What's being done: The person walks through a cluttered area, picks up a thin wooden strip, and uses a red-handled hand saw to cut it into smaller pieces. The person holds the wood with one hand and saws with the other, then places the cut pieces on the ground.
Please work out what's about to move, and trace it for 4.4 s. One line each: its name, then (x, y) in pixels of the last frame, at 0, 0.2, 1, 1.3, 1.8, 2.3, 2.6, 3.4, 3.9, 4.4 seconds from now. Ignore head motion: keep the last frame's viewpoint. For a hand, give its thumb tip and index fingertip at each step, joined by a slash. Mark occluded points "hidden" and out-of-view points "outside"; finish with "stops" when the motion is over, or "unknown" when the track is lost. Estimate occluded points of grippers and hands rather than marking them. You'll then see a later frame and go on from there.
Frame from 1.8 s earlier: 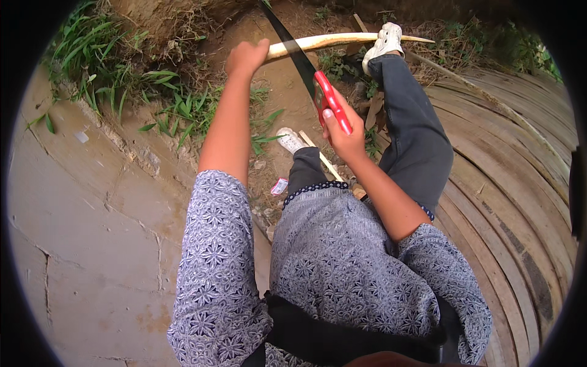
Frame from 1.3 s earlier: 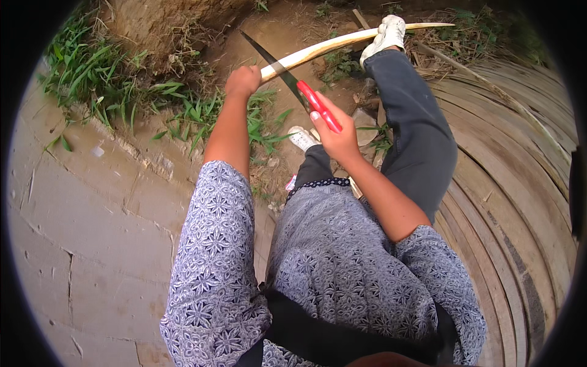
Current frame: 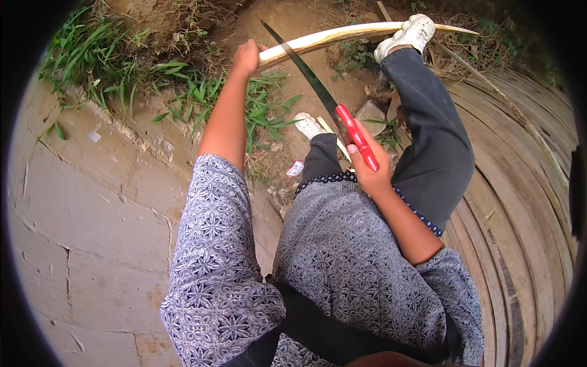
red-handled hand saw: (330, 104) (331, 94) (321, 76) (316, 77) (305, 78) (310, 85) (341, 124) (323, 83) (323, 83) (314, 85)
long pale wooden strip: (345, 33) (347, 32) (343, 36) (346, 36) (345, 35) (347, 31) (349, 30) (354, 31) (359, 30) (353, 33)
left hand: (253, 42)/(263, 52) (254, 41)/(266, 53) (261, 49)/(262, 58) (263, 52)/(261, 61) (264, 49)/(260, 62) (262, 45)/(258, 59) (257, 44)/(257, 59) (277, 52)/(262, 49) (269, 66)/(265, 56) (274, 79)/(269, 71)
right hand: (349, 147)/(356, 122) (354, 138)/(362, 112) (351, 100)/(349, 82) (340, 113)/(345, 92) (324, 111)/(330, 88) (329, 126)/(336, 101) (362, 170)/(371, 143) (338, 126)/(347, 99) (338, 121)/(347, 97) (333, 119)/(339, 96)

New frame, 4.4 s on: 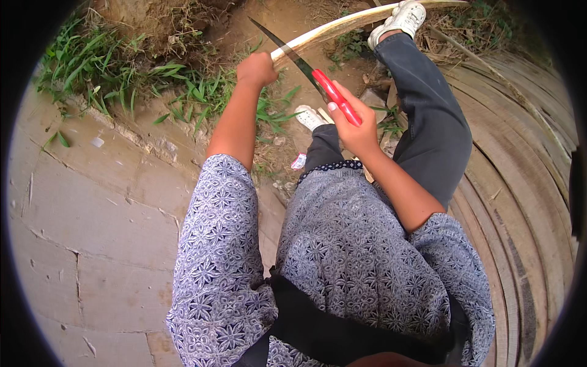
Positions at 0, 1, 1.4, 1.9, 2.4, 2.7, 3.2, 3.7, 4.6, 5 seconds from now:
red-handled hand saw: (311, 73) (303, 83) (317, 100) (316, 102) (298, 79) (324, 105) (287, 73) (272, 56) (281, 65) (321, 122)
long pale wooden strip: (347, 23) (342, 30) (340, 29) (336, 28) (339, 30) (336, 28) (333, 29) (337, 27) (337, 30) (329, 34)
left hand: (272, 72)/(267, 65) (271, 81)/(268, 74) (273, 82)/(267, 75) (268, 79)/(263, 72) (274, 84)/(269, 76) (268, 82)/(266, 76) (264, 79)/(263, 72) (270, 79)/(267, 72) (271, 83)/(269, 75) (267, 88)/(264, 80)
right hand: (331, 105)/(336, 83) (325, 110)/(328, 87) (344, 136)/(344, 110) (342, 136)/(342, 109) (321, 107)/(322, 84) (358, 149)/(359, 121) (308, 99)/(310, 76) (291, 76)/(293, 58) (301, 85)/(304, 68) (350, 160)/(351, 132)

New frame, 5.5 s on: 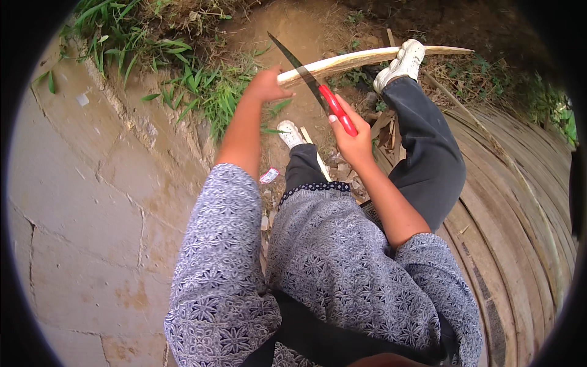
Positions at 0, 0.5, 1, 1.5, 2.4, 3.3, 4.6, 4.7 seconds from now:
red-handled hand saw: (316, 88) (321, 80) (321, 89) (332, 96) (333, 100) (302, 69) (336, 109) (311, 81)
long pale wooden strip: (356, 58) (358, 54) (363, 55) (354, 48) (355, 52) (354, 49) (348, 48) (347, 47)
left hand: (289, 87)/(282, 72) (294, 90)/(280, 67) (294, 93)/(285, 83) (285, 80)/(278, 74) (288, 87)/(278, 79) (283, 81)/(278, 74) (280, 79)/(274, 73) (279, 78)/(274, 72)
right hand: (331, 118)/(337, 97) (335, 108)/(342, 87) (336, 119)/(342, 99) (350, 129)/(355, 107) (352, 136)/(357, 113) (313, 95)/(320, 76) (356, 146)/(363, 123) (327, 110)/(333, 92)

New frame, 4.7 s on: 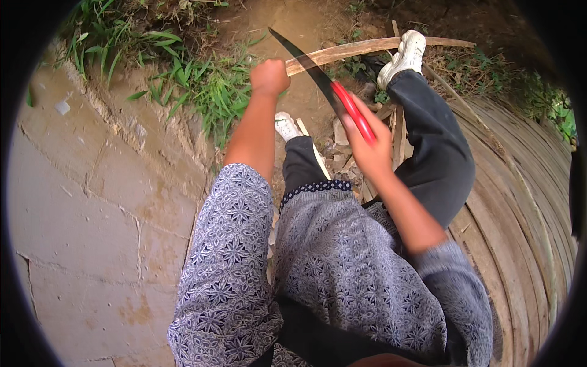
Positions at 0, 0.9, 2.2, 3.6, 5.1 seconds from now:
red-handled hand saw: (327, 87) (321, 74) (320, 83) (319, 94) (346, 113)
left hand: (284, 77)/(278, 70) (283, 74)/(277, 67) (290, 89)/(282, 80) (288, 89)/(277, 86) (285, 88)/(282, 80)
right hand: (346, 121)/(351, 100) (339, 107)/(344, 84) (337, 116)/(343, 92) (334, 126)/(340, 104) (362, 144)/(366, 120)

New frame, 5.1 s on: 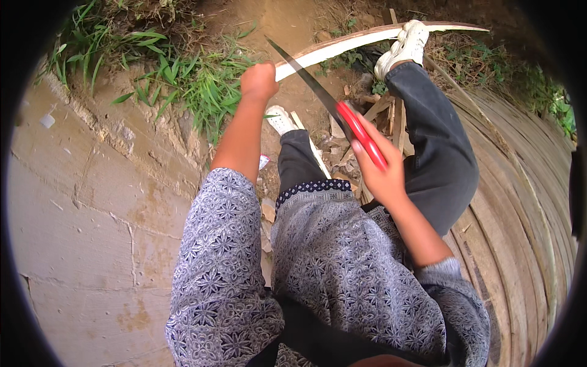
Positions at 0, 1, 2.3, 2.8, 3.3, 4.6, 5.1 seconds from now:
red-handled hand saw: (333, 106) (294, 52) (289, 62) (326, 94) (326, 102) (289, 70) (323, 102)
long pale wooden strip: (360, 39) (352, 30) (350, 32) stops
left hand: (270, 80)/(267, 72) (271, 75)/(267, 72) (270, 71)/(264, 63) stops
right hand: (352, 140)/(357, 112) (313, 70)/(316, 51) (302, 92)/(310, 68) (349, 135)/(356, 108) (351, 142)/(357, 113) (306, 104)/(312, 78) (343, 142)/(351, 114)

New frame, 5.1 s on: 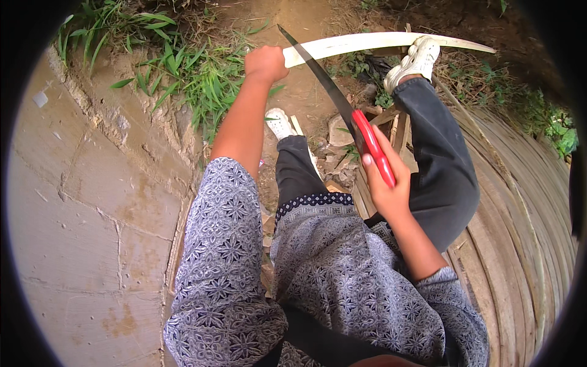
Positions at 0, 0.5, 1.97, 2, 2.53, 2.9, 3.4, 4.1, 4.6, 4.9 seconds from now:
red-handled hand saw: (347, 111) (354, 106) (366, 142) (367, 142) (312, 59) (336, 95) (311, 59) (313, 76) (318, 93) (345, 126)
long pale wooden strip: (367, 40) (368, 42) (365, 43) (365, 42) (369, 44) (369, 39) (364, 38) (370, 51) stops
left hand: (281, 68)/(276, 61) (282, 69)/(277, 62) (282, 70)/(277, 61) (281, 71)/(275, 61) (282, 71)/(278, 62) (282, 69)/(279, 60) (278, 69)/(274, 61) (291, 85)/(285, 76) stops
right hand: (365, 156)/(375, 127) (377, 155)/(385, 125) (386, 189)/(394, 161) (389, 192)/(396, 162) (327, 89)/(333, 69) (356, 134)/(363, 108) (330, 90)/(336, 70) (328, 110)/(334, 88) (330, 131)/(338, 107) (364, 171)/(372, 142)

